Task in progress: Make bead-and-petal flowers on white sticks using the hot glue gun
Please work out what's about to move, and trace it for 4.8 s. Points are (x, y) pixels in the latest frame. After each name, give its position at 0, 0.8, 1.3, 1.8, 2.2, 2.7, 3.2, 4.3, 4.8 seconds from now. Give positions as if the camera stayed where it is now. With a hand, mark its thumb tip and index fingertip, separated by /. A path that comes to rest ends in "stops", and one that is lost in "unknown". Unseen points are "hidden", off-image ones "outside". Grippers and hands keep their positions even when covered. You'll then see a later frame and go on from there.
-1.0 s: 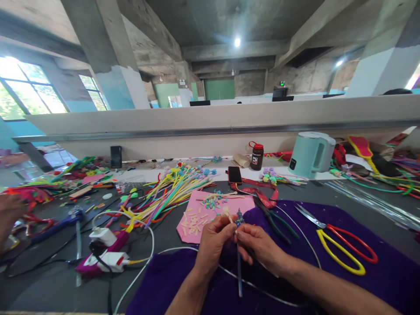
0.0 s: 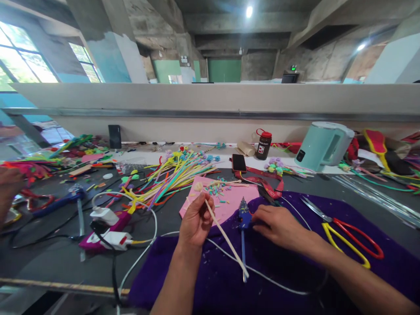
white stick with cream flower head: (223, 234) (220, 236) (223, 240) (228, 240) (218, 237) (220, 235) (221, 233) (239, 246) (241, 244)
blue hot glue gun: (245, 217) (245, 217) (270, 191) (273, 193) (269, 197) (271, 198) (266, 202) (248, 187) (241, 193)
left hand: (205, 194)/(208, 198) (216, 193)/(221, 194) (218, 198)/(223, 198) (224, 201)/(229, 200) (211, 197)/(216, 196) (208, 197)/(213, 194) (215, 200)/(216, 197) (234, 208)/(237, 211) (242, 211)/(240, 213)
right hand: (256, 228)/(253, 225) (258, 229)/(255, 212) (275, 201)/(267, 201) (278, 196)/(264, 197) (272, 201)/(262, 203) (270, 211)/(265, 209) (269, 216)/(266, 222) (253, 188)/(240, 192) (246, 194)/(234, 195)

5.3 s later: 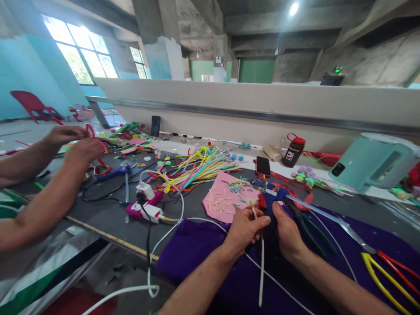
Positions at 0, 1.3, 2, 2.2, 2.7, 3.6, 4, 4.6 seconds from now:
white stick with cream flower head: (262, 250) (256, 245) (258, 243) stops
blue hot glue gun: (272, 198) (289, 223) (288, 219) (287, 220) stops
left hand: (270, 218)/(265, 220) (252, 204)/(257, 209) (253, 206)/(260, 210) stops
right hand: (273, 206)/(261, 205) (295, 241)/(277, 247) (292, 235)/(276, 235) (289, 236)/(274, 236) (286, 236)/(277, 247) (284, 235)/(279, 251) stops

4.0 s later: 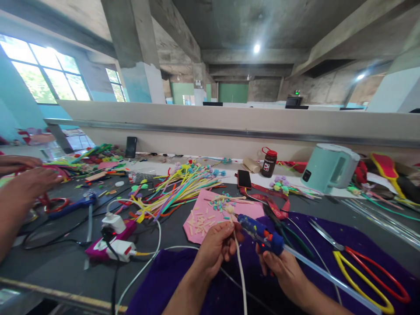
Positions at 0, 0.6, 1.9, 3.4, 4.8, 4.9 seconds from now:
white stick with cream flower head: (240, 262) (240, 262) (237, 262) (239, 270) (233, 265) (238, 267)
blue hot glue gun: (262, 234) (264, 234) (263, 240) hidden (247, 239) (247, 239)
left hand: (234, 224)/(241, 230) (235, 224)/(242, 229) (231, 221)/(237, 226) (241, 247)/(258, 253) (230, 225)/(237, 228) (235, 228)/(239, 238)
right hand: (264, 251)/(263, 268) (265, 250)/(264, 267) (264, 259)/(263, 262) (210, 230)/(208, 233) (243, 219)/(243, 218) (242, 223)/(242, 221)

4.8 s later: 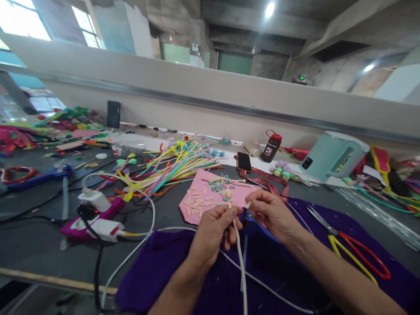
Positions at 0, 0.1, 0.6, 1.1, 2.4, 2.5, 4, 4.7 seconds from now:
white stick with cream flower head: (240, 252) (245, 254) (245, 258) (245, 257) (243, 261) (242, 261) (234, 258) (235, 256)
small cream petal piece: (247, 206) (246, 209) (250, 208) (246, 210) (246, 219) (246, 219) (257, 206) (259, 199)
left hand: (237, 210)/(242, 214) (241, 213)/(245, 223) (242, 212)/(242, 225) (244, 214)/(243, 226) (245, 216)/(241, 225) (245, 216)/(241, 224) (242, 216)/(247, 225) (244, 222)/(252, 236)
right hand: (252, 204)/(251, 203) (250, 209)/(249, 207) (258, 195)/(250, 204) (247, 215)/(245, 213) (252, 220)/(250, 223) (251, 220)/(251, 223) (262, 207)/(259, 209) (263, 199)/(261, 200)

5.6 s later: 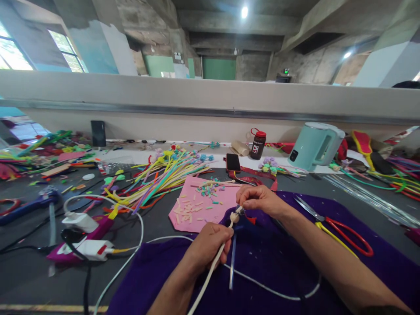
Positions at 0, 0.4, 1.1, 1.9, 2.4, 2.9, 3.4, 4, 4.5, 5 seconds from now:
white stick with cream flower head: (214, 264) (212, 265) (210, 263) (210, 265) (210, 264) (220, 255) (228, 252) (228, 254) (232, 254) (220, 254)
small cream petal piece: (239, 209) (239, 210) (233, 212) (233, 215) (232, 215) hidden hidden hidden hidden hidden
left hand: (232, 232)/(229, 252) (231, 230)/(228, 251) (229, 228)/(225, 251) (230, 230)/(226, 252) (228, 229)/(227, 251) (224, 219)/(230, 238) (230, 224)/(232, 243) (228, 225)/(226, 241) (223, 217)/(222, 216) (216, 214)/(217, 218)
right hand: (244, 207)/(244, 208) (244, 208)/(244, 210) (238, 216)/(236, 216) (238, 217)/(236, 218) (238, 216)/(233, 216) (234, 209)/(235, 211) (231, 219)/(232, 221) (227, 226)/(228, 224) (227, 219)/(228, 221) (230, 218)/(231, 226)

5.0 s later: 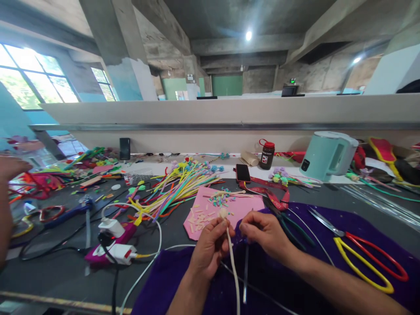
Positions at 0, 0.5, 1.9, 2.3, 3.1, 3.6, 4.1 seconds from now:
white stick with cream flower head: (233, 262) (227, 265) (226, 270) (225, 272) (229, 272) (235, 266) (240, 262)
left hand: (228, 222)/(230, 227) (234, 227)/(238, 233) (240, 232)/(243, 239) (240, 234)/(240, 240) (240, 232)/(245, 240) (232, 224)/(237, 227) (228, 222)/(234, 223)
right hand: (242, 227)/(243, 235) (246, 219)/(242, 215) (246, 226)/(238, 222) (243, 231)/(235, 230) (249, 212)/(239, 207) (248, 210)/(243, 217) (229, 231)/(232, 240)

